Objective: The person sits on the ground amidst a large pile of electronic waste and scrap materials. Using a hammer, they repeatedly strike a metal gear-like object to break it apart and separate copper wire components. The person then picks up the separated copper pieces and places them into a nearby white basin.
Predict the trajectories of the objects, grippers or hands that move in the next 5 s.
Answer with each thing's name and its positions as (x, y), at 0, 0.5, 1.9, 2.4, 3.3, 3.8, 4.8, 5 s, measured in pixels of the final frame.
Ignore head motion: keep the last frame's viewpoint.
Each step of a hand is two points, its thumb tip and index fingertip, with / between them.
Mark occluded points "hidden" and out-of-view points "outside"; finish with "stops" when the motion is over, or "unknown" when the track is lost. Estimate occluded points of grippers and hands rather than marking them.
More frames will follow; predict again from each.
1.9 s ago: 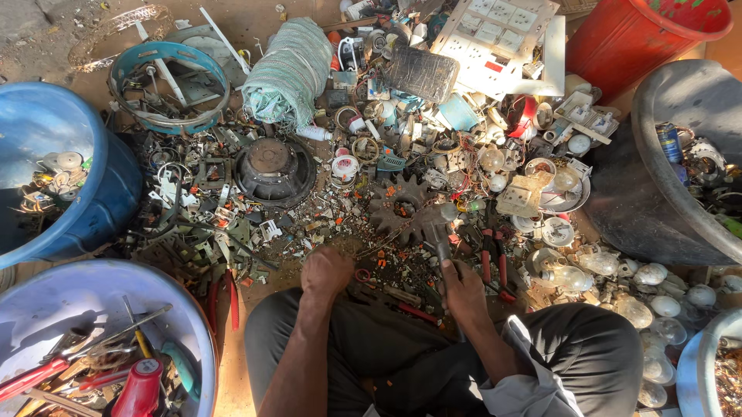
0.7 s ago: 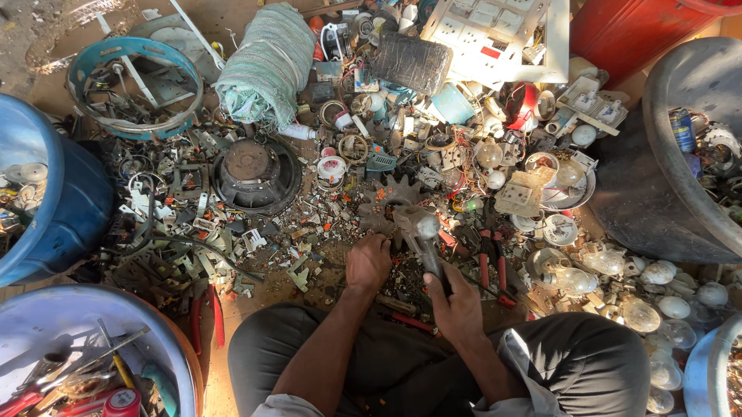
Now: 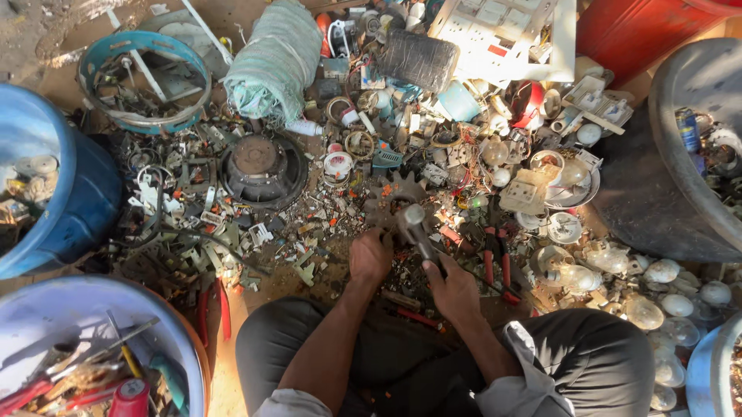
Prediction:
metal hammer: (420, 235) (422, 236) (446, 249) (460, 233) (431, 234) (424, 240) (453, 242) (444, 242)
left hand: (387, 236)/(384, 241) (381, 242)/(377, 248) (377, 242)/(368, 245) (379, 246)/(367, 249) (373, 244)/(356, 244) (377, 239)/(372, 243) (379, 236)/(373, 239) (379, 235)/(372, 237)
right hand: (426, 265)/(434, 262) (428, 263)/(435, 264) (443, 276)/(446, 264) (461, 267)/(460, 251) (438, 259)/(440, 267) (432, 265)/(439, 256) (453, 272)/(444, 280) (443, 275)/(446, 268)

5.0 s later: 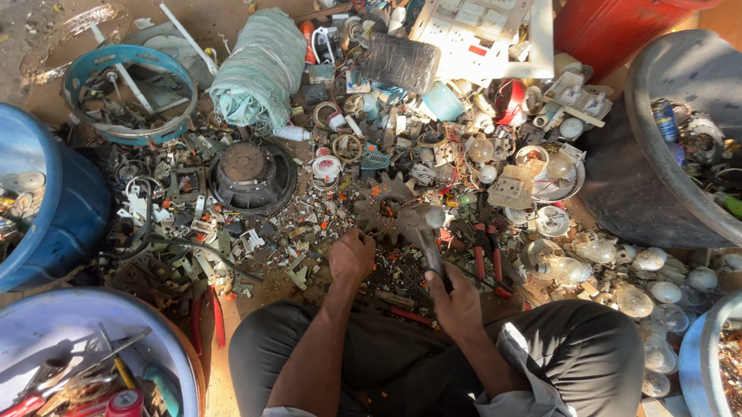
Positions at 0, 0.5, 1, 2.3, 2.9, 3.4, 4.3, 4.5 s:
metal hammer: (427, 240) (415, 246) (432, 253) (447, 295) stops
bunch of copper wire: (373, 232) (370, 225) (379, 232) (385, 302) (375, 298) (381, 297) (385, 304) (382, 318)
left hand: (367, 236)/(361, 239) (366, 236)/(365, 238) (373, 239)/(370, 242) (378, 298)/(379, 302) (361, 291)/(365, 295) (364, 295)/(368, 298) (367, 301)/(370, 303) (371, 300)/(374, 300)
right hand: (428, 273)/(433, 266) (421, 274)/(425, 280) (414, 273)/(421, 284) (389, 312)/(388, 302) (396, 303)/(388, 298) (407, 290)/(402, 285) (416, 286)/(406, 270) (398, 315)/(384, 298)

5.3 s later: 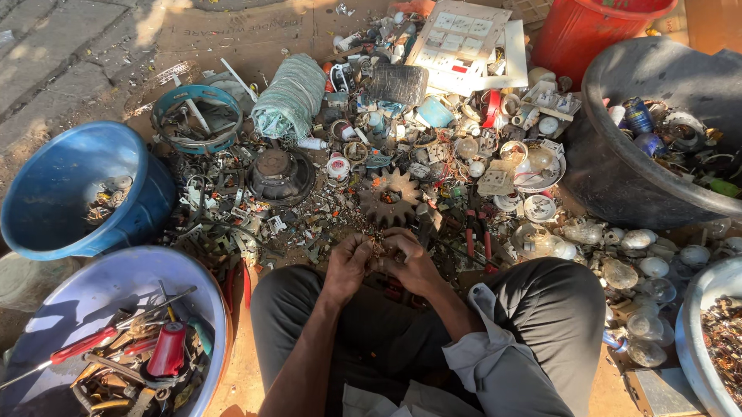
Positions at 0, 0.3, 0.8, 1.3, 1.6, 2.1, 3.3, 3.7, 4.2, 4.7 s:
metal hammer: (425, 226) (425, 226) (425, 226) (425, 226) (425, 226) (422, 226) (400, 187) (399, 189) (395, 188) (405, 188)
bunch of copper wire: (378, 247) (375, 240) (398, 232) (400, 217) (382, 210) (387, 215) (378, 222) (382, 218) (385, 223) (384, 227)
left hand: (369, 241)/(374, 250) (366, 219)/(367, 223) (389, 234)/(384, 226) (398, 221)/(395, 233) (381, 217)/(381, 222) (383, 231)/(379, 243) (381, 234)/(375, 242) (384, 234)/(377, 243) (383, 244)/(374, 252) (381, 249)/(371, 252)
right hand: (380, 261)/(384, 245) (382, 256)/(382, 237) (410, 230)/(409, 225) (411, 210)/(407, 204) (407, 205)/(401, 190) (414, 263)/(434, 251) (410, 219)/(411, 223) (410, 219)/(416, 239) (408, 220)/(410, 234) (416, 216)/(415, 235)

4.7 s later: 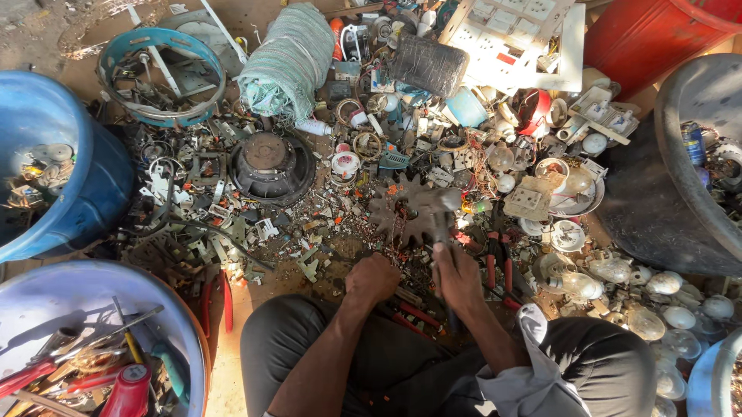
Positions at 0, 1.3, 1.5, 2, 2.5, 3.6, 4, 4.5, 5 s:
metal hammer: (442, 226) (428, 231) (455, 224) (459, 227) (428, 231) (434, 232) (432, 225) (421, 228) (455, 232)
bunch of copper wire: (394, 241) (396, 237) (405, 210) (404, 224) (386, 238) (377, 253) (375, 253) (374, 258) (401, 231)
left hand: (390, 268)/(376, 267) (393, 246)/(389, 257) (402, 215)/(403, 230) (397, 239)/(395, 253) (377, 254)/(371, 263) (369, 266)/(363, 270) (372, 267)/(365, 267) (368, 272)/(358, 277) (397, 233)/(392, 247)
right hand: (442, 247)/(435, 264) (430, 253)/(427, 265) (455, 242)/(442, 257) (456, 242)/(446, 260) (423, 253)/(431, 259) (435, 255)/(436, 260) (433, 251)/(433, 263) (423, 254)/(426, 263) (453, 253)/(442, 260)

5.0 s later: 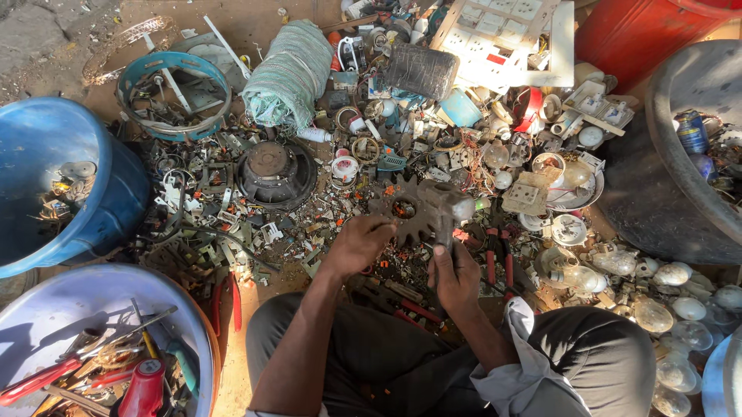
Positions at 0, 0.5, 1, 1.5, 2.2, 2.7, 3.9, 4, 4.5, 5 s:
metal hammer: (444, 227) (451, 220) (429, 227) (417, 224) (417, 224) (421, 221) (415, 225) (413, 230) (444, 224) (440, 222)
bunch of copper wire: (392, 228) (389, 229) (382, 240) (376, 246) (380, 239) (380, 236) (375, 243) (377, 243) (383, 230) (376, 228)
left hand: (388, 230)/(384, 245) (383, 238)/(378, 254) (372, 260)/(369, 266) (370, 262)/(368, 267) (368, 255)/(365, 270) (373, 257)/(378, 257) (372, 249)/(367, 263) (374, 246)/(367, 266) (391, 207)/(382, 231) (377, 227)/(367, 247)
right hand: (441, 247)/(433, 255) (446, 241)/(438, 253) (425, 249)/(427, 258) (419, 248)/(427, 252) (419, 248)/(420, 252) (421, 243)/(419, 256) (418, 250)/(423, 258) (414, 250)/(419, 254) (438, 238)/(430, 251) (435, 235)/(426, 248)

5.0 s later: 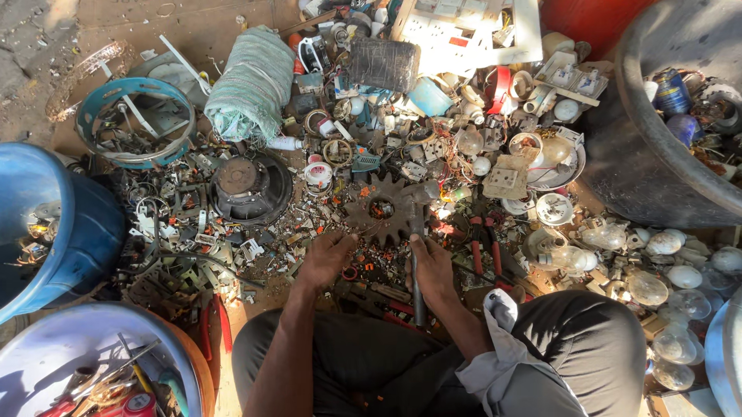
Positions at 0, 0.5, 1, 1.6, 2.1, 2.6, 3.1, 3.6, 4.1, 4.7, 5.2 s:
metal hammer: (416, 222) (392, 233) (410, 227) (404, 230) (398, 227) (410, 259) (429, 347) stops
bunch of copper wire: (354, 235) (355, 237) (366, 229) (359, 229) (359, 230) (348, 232) (380, 296) (409, 307) (451, 338) (422, 345) (475, 344)
left hand: (354, 235)/(347, 255) (352, 238)/(344, 260) (359, 222)/(364, 241) (352, 228)/(348, 242) (349, 228)/(347, 239) (341, 223)/(342, 246) (391, 268)/(389, 278) (396, 266)/(400, 269) (438, 339)/(434, 318) (408, 320)/(435, 306) (340, 261)/(354, 253)
right hand: (414, 236)/(407, 250) (401, 261)/(415, 268) (408, 254)/(414, 259) (404, 256)/(405, 257) (401, 256)/(410, 257) (403, 286)/(411, 291) (396, 309)/(401, 267) (434, 307)/(425, 307) (461, 286)/(437, 295) (474, 314)/(452, 320) (518, 310)/(471, 311)

